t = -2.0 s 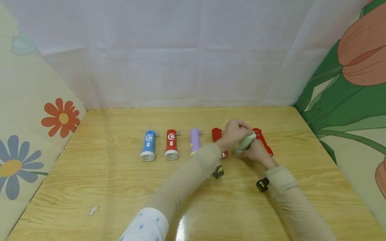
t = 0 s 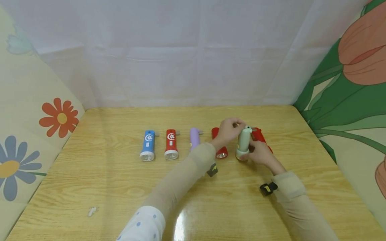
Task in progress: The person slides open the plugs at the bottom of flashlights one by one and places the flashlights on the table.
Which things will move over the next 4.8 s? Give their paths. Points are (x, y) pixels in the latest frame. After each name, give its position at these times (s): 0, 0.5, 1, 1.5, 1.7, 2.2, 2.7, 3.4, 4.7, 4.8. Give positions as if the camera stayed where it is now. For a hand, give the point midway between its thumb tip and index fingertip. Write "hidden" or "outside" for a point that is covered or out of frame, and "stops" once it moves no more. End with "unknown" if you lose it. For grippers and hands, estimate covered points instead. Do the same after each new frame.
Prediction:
left hand: (248, 125) (250, 126) (246, 126) (245, 128) (244, 129) (242, 130) (241, 131) (241, 132) (255, 126) (258, 127)
right hand: (245, 153) (244, 154) (245, 152) (245, 152) (245, 151) (245, 149) (245, 147) (248, 147) (268, 145) (268, 146)

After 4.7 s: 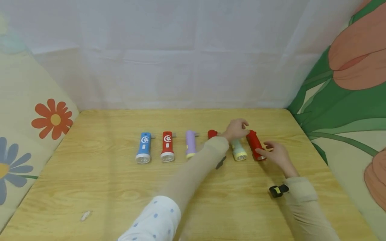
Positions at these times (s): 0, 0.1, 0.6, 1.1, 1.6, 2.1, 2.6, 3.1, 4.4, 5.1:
left hand: (251, 129) (253, 129) (253, 130) (252, 131) (251, 129) (251, 127) (251, 124) (253, 122) (259, 126) (266, 131)

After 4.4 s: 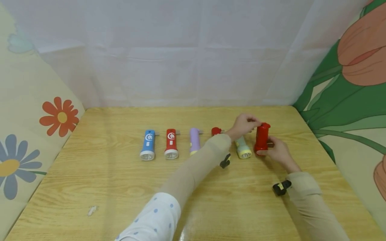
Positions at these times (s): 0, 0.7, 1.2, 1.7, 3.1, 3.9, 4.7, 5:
left hand: (264, 123) (271, 129) (275, 132) stops

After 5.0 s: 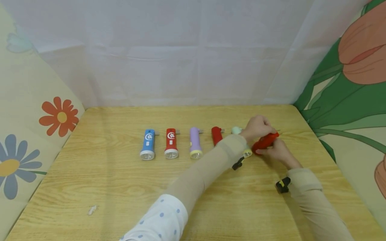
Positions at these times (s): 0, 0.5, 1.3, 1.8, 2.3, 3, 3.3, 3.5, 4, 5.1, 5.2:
left hand: (276, 133) (276, 133) (276, 134) (276, 133) (275, 130) (276, 130) (278, 130) (278, 129) (271, 130) (264, 135) (264, 136)
right hand: (263, 146) (263, 146) (264, 147) (264, 148) (264, 150) (265, 153) (265, 154) (265, 154) (264, 152) (268, 151) (267, 151)

